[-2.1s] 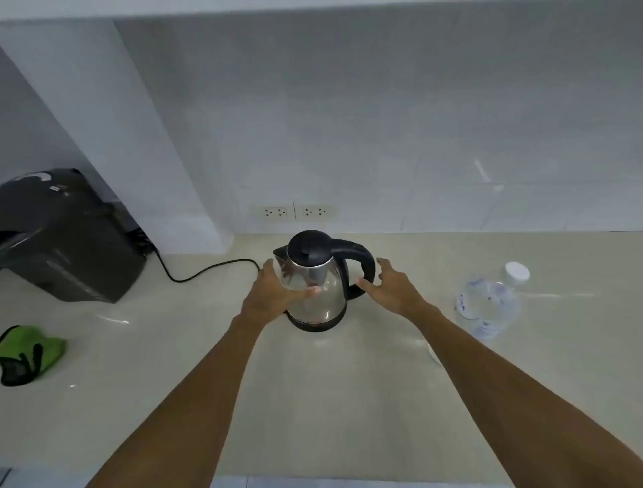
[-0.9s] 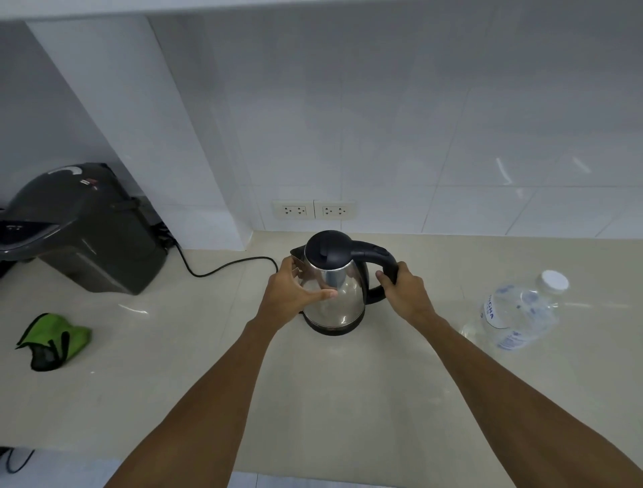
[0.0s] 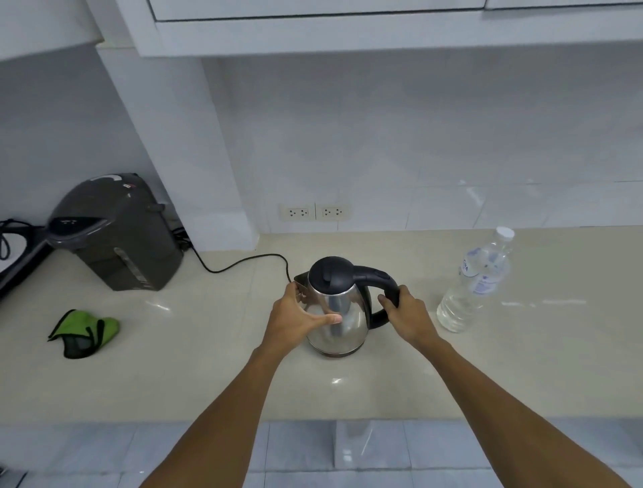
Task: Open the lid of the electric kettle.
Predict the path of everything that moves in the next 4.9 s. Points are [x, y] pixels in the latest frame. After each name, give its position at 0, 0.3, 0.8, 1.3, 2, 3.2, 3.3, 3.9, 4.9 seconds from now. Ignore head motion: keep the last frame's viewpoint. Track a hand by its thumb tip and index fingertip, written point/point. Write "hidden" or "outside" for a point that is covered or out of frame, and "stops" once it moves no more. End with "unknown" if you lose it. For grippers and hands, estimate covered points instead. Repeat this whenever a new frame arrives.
steel electric kettle with black lid and handle: [337, 309] [337, 331] stops
left hand: [343, 319]/[311, 285] [343, 343]/[309, 310] [350, 341]/[312, 306] [350, 342]/[310, 306] [349, 339]/[314, 305] [348, 341]/[316, 304] [349, 340]/[316, 304] [349, 341]/[316, 304] [347, 342]/[316, 309]
right hand: [383, 296]/[391, 299] [383, 318]/[391, 320] [385, 316]/[391, 318] [378, 268]/[385, 257] [329, 295]/[335, 278] [345, 281]/[343, 270] [349, 281]/[344, 270] [376, 279]/[368, 265] [403, 294]/[396, 283]

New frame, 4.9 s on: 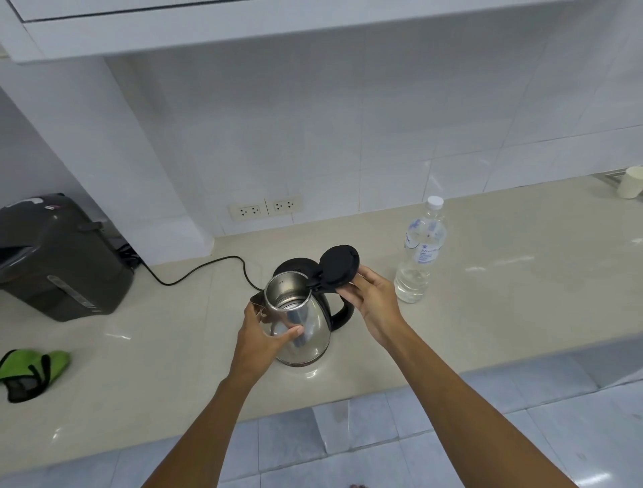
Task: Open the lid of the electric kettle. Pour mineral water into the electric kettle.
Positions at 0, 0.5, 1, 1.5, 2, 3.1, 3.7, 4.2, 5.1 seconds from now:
clear plastic water bottle: [420, 253] [420, 253] [420, 253] [427, 242] [423, 246] [345, 333] [239, 355] [203, 337] [183, 324]
white bottle cap: [435, 202] [435, 202] [435, 202] [435, 201] [437, 201] hidden [265, 276] [302, 253] [310, 263]
left hand: [303, 331]/[270, 304] [317, 308]/[258, 268] [462, 265]/[391, 220] [465, 238]/[406, 218] [448, 251]/[411, 230] [376, 337]/[352, 284] [267, 368]/[248, 310] [229, 351]/[218, 305] [210, 339]/[208, 284]
right hand: [347, 275]/[341, 265] [374, 272]/[373, 262] [450, 227]/[448, 212] [432, 205]/[434, 201] [424, 199]/[444, 205] [344, 251]/[398, 251] [271, 287]/[256, 276] [308, 267]/[297, 251] [317, 275]/[305, 263]

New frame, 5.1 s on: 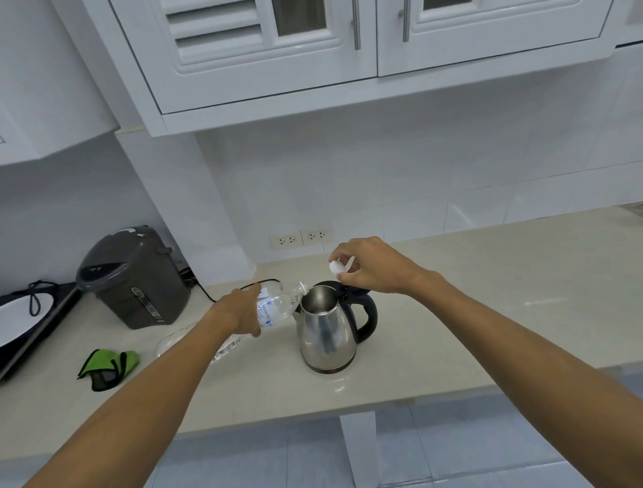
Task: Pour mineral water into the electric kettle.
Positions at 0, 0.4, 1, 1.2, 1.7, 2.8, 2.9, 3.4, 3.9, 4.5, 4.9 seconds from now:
clear plastic water bottle: [236, 322] [239, 320] [238, 319] [239, 319] [240, 321] [233, 324] [234, 324] [260, 335] [277, 353] [293, 370] [295, 375]
white bottle cap: [337, 267] [337, 268] [337, 267] [335, 268] [335, 269] [335, 271] [335, 271] [319, 267] [304, 279] [322, 288] [324, 294]
left hand: [257, 333]/[256, 291] [259, 330]/[259, 290] [260, 330]/[260, 287] [260, 330]/[259, 289] [258, 332]/[259, 293] [255, 334]/[256, 294] [257, 334]/[257, 294] [282, 339]/[267, 299] [301, 351]/[282, 323] [318, 364]/[301, 327] [322, 371]/[305, 328]
right hand: [342, 276]/[333, 268] [342, 277]/[333, 269] [340, 276]/[333, 268] [339, 276]/[332, 268] [339, 277]/[331, 269] [338, 279]/[331, 269] [337, 279]/[331, 270] [320, 272]/[316, 265] [312, 284]/[301, 276] [315, 287]/[337, 288] [322, 299]/[328, 296]

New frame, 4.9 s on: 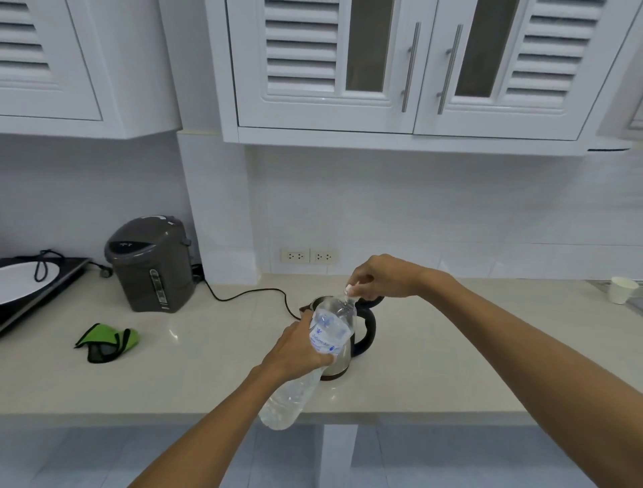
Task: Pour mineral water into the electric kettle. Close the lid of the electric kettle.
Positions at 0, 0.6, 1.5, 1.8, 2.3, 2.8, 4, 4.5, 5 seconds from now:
steel electric kettle with black lid and handle: [339, 340] [339, 340] [339, 340] [339, 340] [339, 340] [339, 340] [339, 340] [329, 333] [326, 335]
clear plastic water bottle: [311, 358] [334, 346] [447, 305] [450, 300] stops
white bottle cap: [351, 290] [402, 275] [459, 257] [461, 259] [460, 268] stops
left hand: [337, 356]/[325, 321] [357, 345]/[339, 310] [469, 304]/[446, 281] [471, 301]/[446, 281] [467, 309]/[442, 289] [465, 319]/[439, 297] [333, 324]/[314, 295] [331, 324]/[303, 299] [328, 325]/[310, 307]
right hand: [350, 293]/[352, 293] [377, 276]/[387, 295] [446, 280]/[460, 267] [451, 280]/[462, 268] [452, 289]/[459, 275] [453, 292]/[466, 285] [364, 307]/[387, 293] [348, 296]/[351, 268] [317, 318]/[311, 291]

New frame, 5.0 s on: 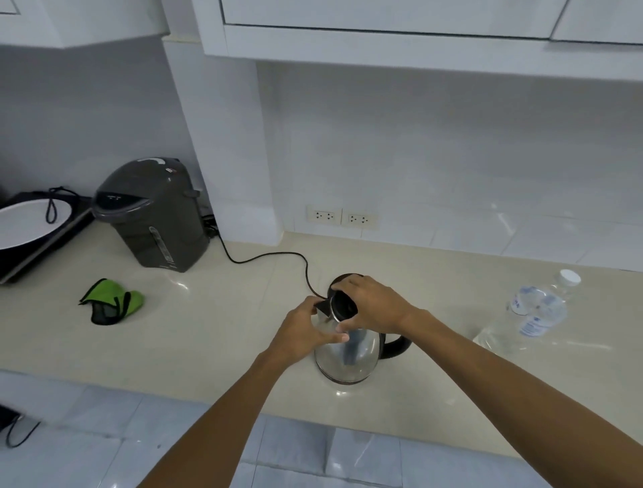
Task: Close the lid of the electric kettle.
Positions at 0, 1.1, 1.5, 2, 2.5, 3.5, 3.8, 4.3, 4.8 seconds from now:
steel electric kettle with black lid and handle: [348, 336] [350, 336] [351, 335] [356, 331] [367, 272] stops
left hand: [349, 338]/[329, 305] [346, 339]/[329, 305] [349, 341]/[327, 304] [354, 331]/[338, 298] [365, 266]/[346, 237] [355, 259]/[341, 237] [357, 262]/[345, 238] stops
right hand: [335, 327]/[333, 284] [370, 328]/[379, 282] [385, 337]/[398, 318] [402, 319]/[406, 311] [412, 256]/[417, 253] [398, 255]/[404, 252] [400, 259]/[405, 256] [414, 254]/[406, 255] [412, 249]/[406, 256]

